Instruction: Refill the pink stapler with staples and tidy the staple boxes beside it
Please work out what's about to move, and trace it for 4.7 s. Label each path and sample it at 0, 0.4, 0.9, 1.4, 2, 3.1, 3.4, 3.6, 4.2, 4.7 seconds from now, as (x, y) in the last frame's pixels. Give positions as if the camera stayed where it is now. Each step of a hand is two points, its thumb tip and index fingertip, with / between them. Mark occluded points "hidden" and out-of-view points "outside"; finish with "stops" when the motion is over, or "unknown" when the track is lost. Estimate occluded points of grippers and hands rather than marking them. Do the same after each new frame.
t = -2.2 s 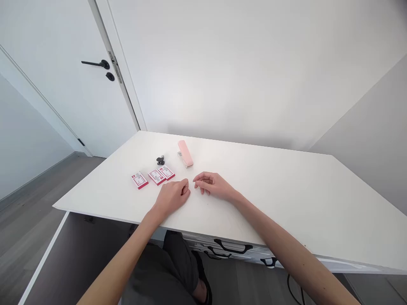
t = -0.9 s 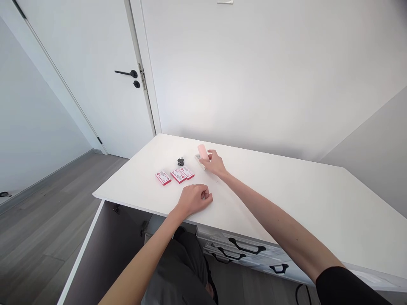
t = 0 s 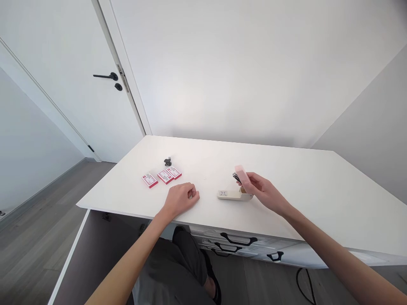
pink stapler: (239, 185) (246, 195) (247, 194) (248, 197) (259, 202) (264, 189) stops
red and white staple box: (165, 176) (165, 176) (165, 176) (165, 176) (165, 176) hidden hidden (170, 182) (201, 196) (209, 195)
left hand: (195, 193)/(190, 198) (224, 193)/(221, 191) (240, 197)/(236, 200) (244, 205)/(241, 202) (244, 211)/(239, 201) (185, 180)/(177, 167) (177, 179)/(168, 169) (178, 183)/(169, 172) (215, 202)/(203, 185) (211, 201)/(207, 191)
right hand: (244, 181)/(238, 180) (253, 195)/(246, 192) (248, 199)/(244, 193) (249, 197)/(245, 191) (278, 202)/(278, 193) (278, 198)/(286, 189) (293, 197)/(299, 189) (294, 205)/(299, 195) (233, 201)/(229, 200) (232, 204)/(228, 196)

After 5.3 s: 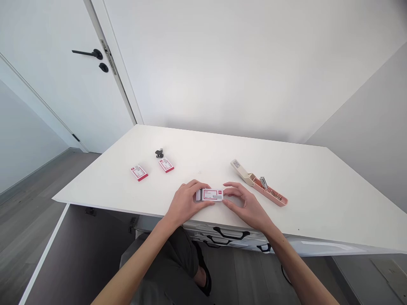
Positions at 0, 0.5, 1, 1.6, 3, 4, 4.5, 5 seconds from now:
red and white staple box: (212, 195) (217, 192) (220, 188) (212, 183) (179, 167) (147, 167) stops
red and white staple box: (166, 165) (166, 165) (166, 165) (166, 165) (166, 165) (189, 182) (209, 186) (209, 186)
left hand: (214, 201)/(211, 190) (210, 196)/(211, 187) (208, 197)/(213, 190) (208, 196)/(210, 186) (182, 173)/(183, 172) (196, 191)/(186, 175) (208, 192)/(203, 182) (208, 192)/(203, 183)
right hand: (225, 200)/(224, 186) (228, 194)/(227, 188) (235, 191)/(231, 185) (220, 182)/(217, 173) (221, 186)/(218, 175) (218, 188)/(216, 181) (222, 185)/(222, 178) (220, 187)/(222, 180)

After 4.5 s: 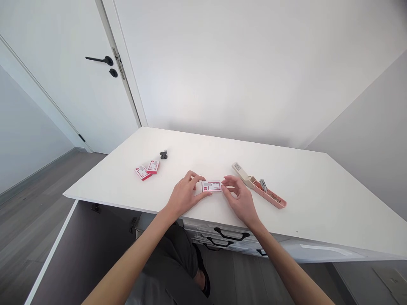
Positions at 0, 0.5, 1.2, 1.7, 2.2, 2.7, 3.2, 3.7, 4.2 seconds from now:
red and white staple box: (211, 186) (211, 186) (213, 183) (210, 187) (211, 183) (209, 179) (205, 181) (201, 182) (207, 180)
left hand: (210, 192)/(205, 182) (210, 192)/(206, 183) (202, 188)/(206, 178) (200, 190)/(211, 182) (202, 191)/(210, 181) (201, 190)/(208, 183) (204, 191)/(205, 182) (208, 191)/(201, 189) (207, 192)/(206, 185)
right hand: (223, 185)/(224, 179) (221, 187)/(224, 181) (225, 187)/(224, 182) (224, 194)/(214, 194) (226, 187)/(221, 179) (218, 176)/(214, 172) (214, 177)/(207, 175) (209, 179)/(202, 176) (216, 176)/(208, 174)

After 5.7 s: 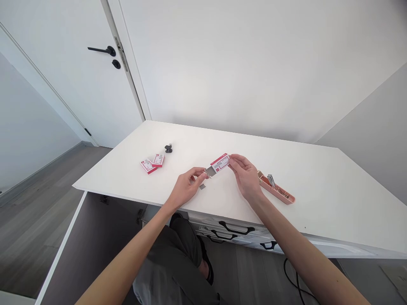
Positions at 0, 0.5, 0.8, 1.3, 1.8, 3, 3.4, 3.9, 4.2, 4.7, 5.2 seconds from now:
pink stapler: (268, 183) (268, 183) (268, 183) (268, 183) (268, 183) (268, 183) (268, 183) (278, 180) (277, 178) (273, 179) (264, 188)
red and white staple box: (220, 164) (212, 168) (211, 169) (201, 165) (169, 168) (171, 165) (167, 164) stops
small strip of metal staples: (202, 186) (202, 186) (202, 186) (202, 186) (202, 186) (206, 180) (248, 176) (310, 169) (305, 169) (296, 166) (262, 182)
left hand: (207, 174)/(208, 173) (208, 174)/(205, 176) (208, 174)/(202, 179) (197, 167)/(195, 172) (167, 171)/(159, 160) (176, 170)/(177, 164) (209, 178)/(213, 170) (244, 178)/(251, 163) (243, 180)/(246, 168) (234, 188)/(239, 175) (225, 195)/(230, 181)
right hand: (230, 159)/(230, 157) (225, 164)/(224, 161) (222, 166)/(221, 164) (221, 165)/(217, 164) (213, 174)/(211, 171) (208, 182)/(205, 181) (264, 174)/(258, 175) (314, 165)/(308, 169) (312, 166)/(307, 168) (301, 158)/(287, 162) (262, 182)/(261, 184)

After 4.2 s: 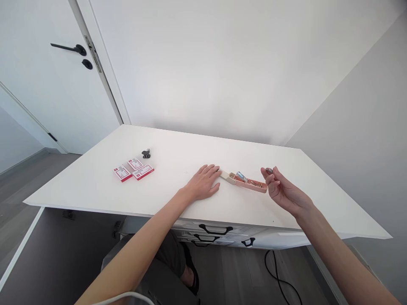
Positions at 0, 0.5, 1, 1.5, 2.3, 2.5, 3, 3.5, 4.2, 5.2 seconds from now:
pink stapler: (242, 181) (237, 184) (225, 194) (219, 194) (213, 194) (213, 194) (214, 194) (218, 191) (196, 190) (200, 192)
small strip of metal staples: (269, 171) (260, 170) (234, 186) (229, 185) (229, 186) hidden hidden hidden hidden hidden
left hand: (219, 184)/(222, 173) (211, 193)/(216, 180) (202, 201)/(207, 187) (202, 201)/(208, 187) (202, 201)/(208, 187) (203, 201)/(208, 188) (203, 201)/(208, 187) (203, 201)/(209, 187) (200, 198)/(199, 181) (198, 198)/(199, 184)
right hand: (273, 168)/(271, 171) (263, 163)/(255, 165) (233, 185)/(234, 187) (231, 188)/(233, 193) (227, 189)/(238, 195) (226, 190)/(236, 194) (232, 196)/(232, 185) (243, 189)/(246, 190) (207, 182)/(217, 188) (221, 193)/(218, 186)

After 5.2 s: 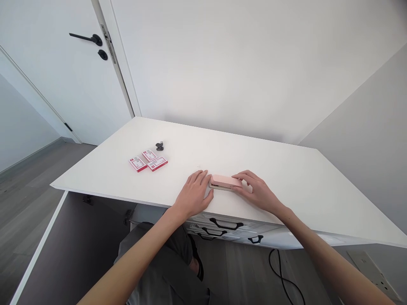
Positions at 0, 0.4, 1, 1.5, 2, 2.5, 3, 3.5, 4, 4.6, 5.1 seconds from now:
pink stapler: (225, 182) (221, 176) (215, 171) (210, 162) (208, 163) (207, 163) (207, 164) (208, 165) (222, 173) (225, 178) (227, 177)
red and white staple box: (158, 164) (158, 164) (158, 164) (158, 164) (157, 164) (157, 164) (158, 165) (160, 167) (176, 172) (213, 183) (217, 182)
left hand: (212, 191)/(212, 177) (211, 189)/(212, 176) (210, 187)/(208, 169) (209, 185)/(205, 167) (173, 173)/(173, 161) (160, 167)/(156, 159) (160, 167)/(160, 162) (163, 169)/(161, 164) (175, 177)/(176, 169) (215, 193)/(211, 183) (218, 193)/(218, 176)
right hand: (235, 187)/(232, 180) (229, 177)/(227, 175) (216, 174)/(217, 169) (211, 165)/(212, 160) (213, 163)/(212, 162) (211, 165)/(212, 162) (209, 168)/(210, 164) (210, 168)/(210, 163) (221, 179)/(225, 169) (233, 185)/(231, 178) (238, 181)/(236, 175)

